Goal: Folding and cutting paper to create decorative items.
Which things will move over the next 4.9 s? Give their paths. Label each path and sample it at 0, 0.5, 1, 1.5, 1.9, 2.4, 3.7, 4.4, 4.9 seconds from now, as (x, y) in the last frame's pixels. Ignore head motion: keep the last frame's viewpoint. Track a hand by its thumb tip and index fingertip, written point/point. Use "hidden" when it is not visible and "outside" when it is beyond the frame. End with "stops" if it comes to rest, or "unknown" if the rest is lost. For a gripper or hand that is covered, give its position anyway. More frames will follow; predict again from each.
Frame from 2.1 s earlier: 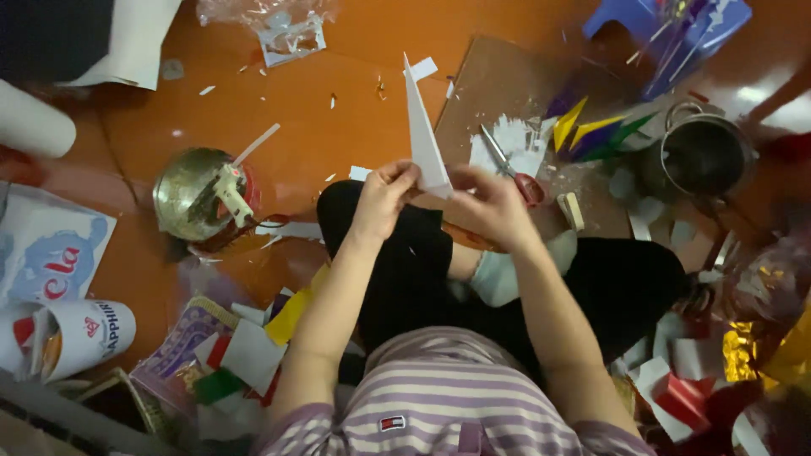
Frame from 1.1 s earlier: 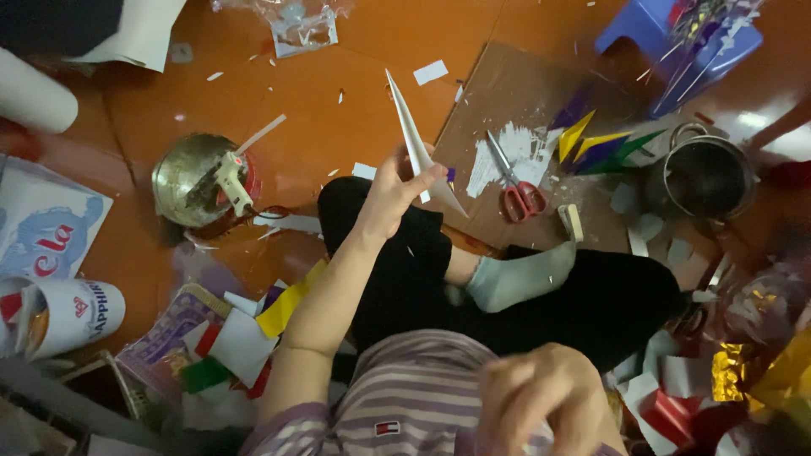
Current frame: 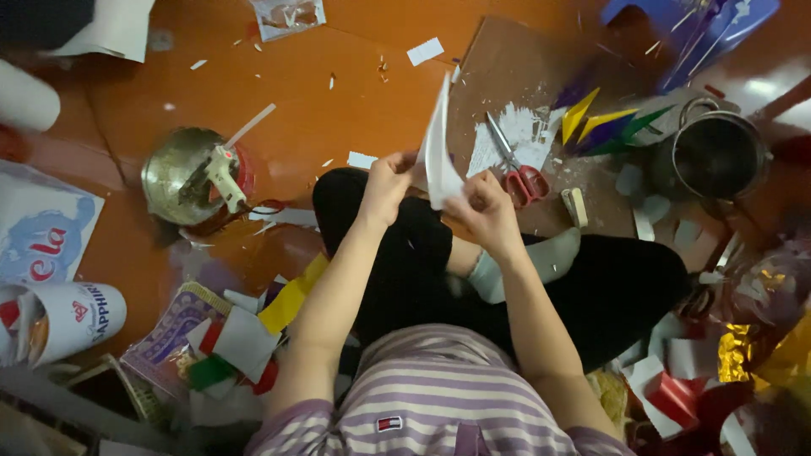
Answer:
white folded paper petal: (438, 155) (446, 150) (450, 148) (461, 145) (470, 156) (487, 145) (454, 146) (454, 164) (472, 219)
white folded paper petal with gold insert: hidden hidden hidden (431, 147) (428, 145) (401, 137) stops
left hand: (432, 160)/(431, 154) (424, 155)/(423, 149) (423, 154)/(417, 161) (427, 162)/(423, 153) (414, 162)/(416, 155) (454, 167)/(466, 142) (459, 159)/(440, 143) (435, 168)/(438, 164) (436, 201)/(439, 217)
right hand: (447, 198)/(466, 203) (466, 174)/(473, 186) (477, 181)/(480, 187) (482, 171)/(491, 169) (497, 174)/(505, 174) (481, 171)/(495, 165) (441, 202)/(449, 193) (484, 157)/(483, 156) (485, 204)/(484, 199)

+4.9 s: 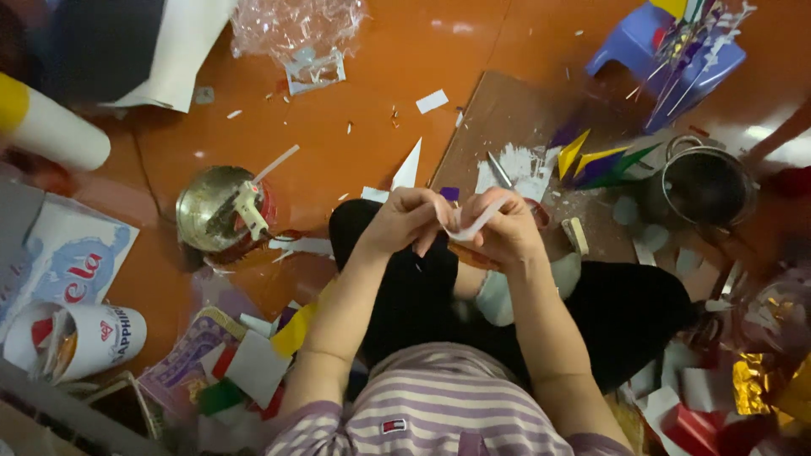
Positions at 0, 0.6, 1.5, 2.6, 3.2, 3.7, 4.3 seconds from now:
white folded paper petal: (471, 225) (453, 164) (490, 157) (475, 172) (505, 200) (493, 208) (500, 218)
small cream stapler: (575, 234) (575, 234) (575, 234) hidden (479, 227) (479, 229) (467, 233)
left hand: (439, 208)/(442, 222) (452, 210)/(460, 184) (456, 199)/(455, 204) (448, 198)/(444, 202) (453, 213)/(460, 206) (444, 206)/(447, 206) (450, 229)/(453, 214)
right hand: (483, 212)/(482, 209) (454, 222)/(457, 213) (474, 198)/(483, 184) (566, 220)/(566, 199) (466, 235)/(478, 219) (465, 241)/(468, 211) (460, 238)/(463, 213)

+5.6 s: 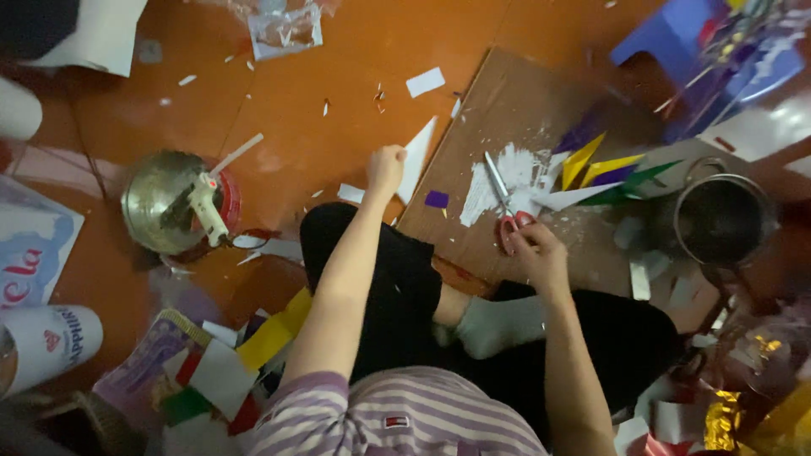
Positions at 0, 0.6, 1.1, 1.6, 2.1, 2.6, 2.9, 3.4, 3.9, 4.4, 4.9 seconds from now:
white folded paper petal with gold insert: (416, 160) (433, 250) (414, 241) (438, 261) (438, 302) (429, 260) (424, 246) (462, 214) (454, 208) (498, 245) (486, 224)
small cream stapler: hidden (469, 220) (501, 237) (477, 327) (480, 347) (480, 343) (482, 325) (486, 298) (489, 274) (471, 265) (535, 265)
left hand: (405, 155)/(408, 159) (415, 235)/(431, 222) (401, 249)/(409, 203) (410, 261)/(406, 253) (423, 272)/(422, 280) (429, 277)/(431, 255) (429, 282)/(438, 271) (436, 255)/(438, 249) (423, 228)/(428, 229) (447, 245)/(463, 236) (461, 244)/(467, 227)
right hand: (513, 235)/(514, 234) (465, 237)/(466, 228) (511, 232)/(508, 234) (467, 251)/(466, 252) (463, 278)/(464, 278) (448, 288)/(454, 275) (432, 282)/(437, 277) (441, 260)/(462, 239) (492, 257)/(483, 233) (457, 261)/(464, 244) (517, 247)/(519, 243)

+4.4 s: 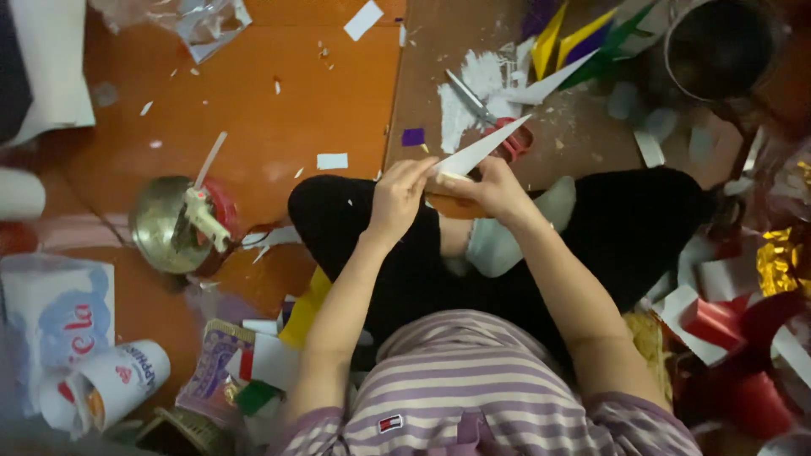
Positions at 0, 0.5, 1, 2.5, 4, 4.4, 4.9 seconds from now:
white folded paper petal with gold insert: (475, 152) (467, 143) (465, 175) (572, 92) (557, 115) stops
small cream stapler: (452, 181) (524, 166) (578, 155) stops
small gold foil piece: (806, 175) (806, 175) (806, 175) (806, 175) (806, 175) (778, 180) (736, 168)
left hand: (426, 171)/(438, 156) (450, 171)/(452, 153) (467, 191)/(467, 171) (570, 113)/(567, 102) (548, 138)/(546, 116) (555, 140)/(552, 117) (546, 144)/(547, 117)
right hand: (441, 184)/(445, 165) (506, 154)/(508, 150) (480, 156)/(479, 156) (690, 122)/(678, 112) (753, 190)/(762, 198) (792, 180)/(792, 190) (803, 174)/outside

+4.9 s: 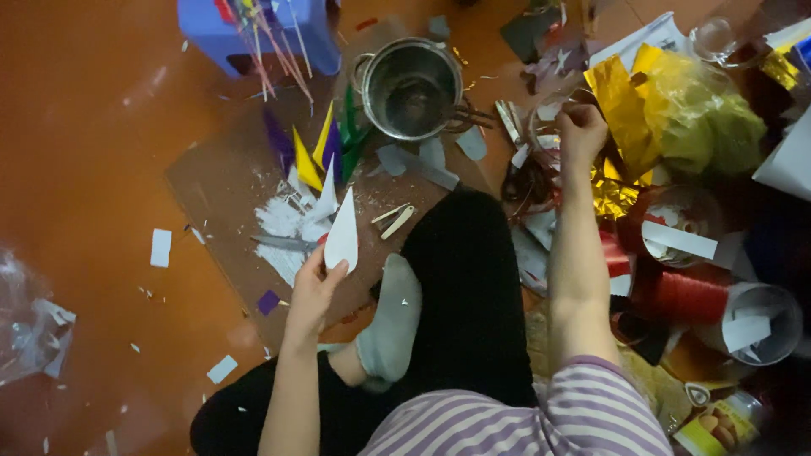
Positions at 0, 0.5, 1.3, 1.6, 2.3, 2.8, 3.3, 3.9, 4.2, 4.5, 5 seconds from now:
white folded paper petal: (326, 200) (326, 200) (326, 200) (326, 200) (326, 200) (326, 200) (326, 200) (291, 279) (305, 312) (316, 337) (285, 297)
white folded paper petal with gold insert: (341, 236) (378, 256) (264, 399) (260, 396) (270, 393) (297, 357) (302, 303) (298, 312) (295, 317) (299, 319) hidden
small gold foil piece: (497, 166) (401, 243) (310, 382) outside (260, 425) (283, 386) (290, 317) hidden hidden hidden hidden
left hand: (347, 263)/(336, 237) (390, 297)/(377, 262) (293, 414)/(270, 391) (269, 411)/(276, 402) (270, 418)/(279, 411) (294, 375)/(297, 365) (293, 306)/(259, 292) (310, 283)/(289, 266) (302, 330)/(301, 318) (300, 346)/(304, 333) (281, 319)/(292, 307)
right hand: (556, 117)/(562, 108) (410, 241)/(407, 208) (277, 422)/(270, 420) (264, 419)/(264, 418) (267, 406)/(248, 338) (293, 348)/(278, 279) (349, 227)/(331, 207) (317, 278)/(288, 256) (306, 330)/(289, 324) (313, 324)/(281, 308) (457, 121)/(450, 114)

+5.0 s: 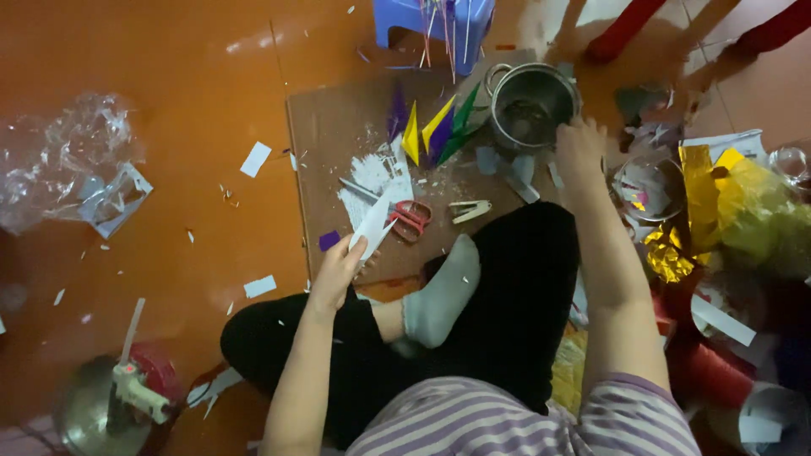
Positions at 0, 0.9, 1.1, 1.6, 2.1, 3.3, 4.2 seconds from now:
white folded paper petal: (373, 225) (386, 212) (389, 204) (394, 223) (398, 220) (401, 222) (461, 230)
left hand: (365, 240)/(373, 238) (392, 239)/(387, 219) (395, 235)/(387, 215) (398, 249)/(389, 225) (396, 249)/(393, 233) (400, 246)/(395, 227) (455, 253)/(453, 235)
right hand: (562, 143)/(557, 136) (546, 157)/(543, 160) (533, 186)/(528, 177) (519, 204)/(522, 196) (586, 147)/(589, 142) (616, 189)/(626, 191) (633, 176)/(639, 176)

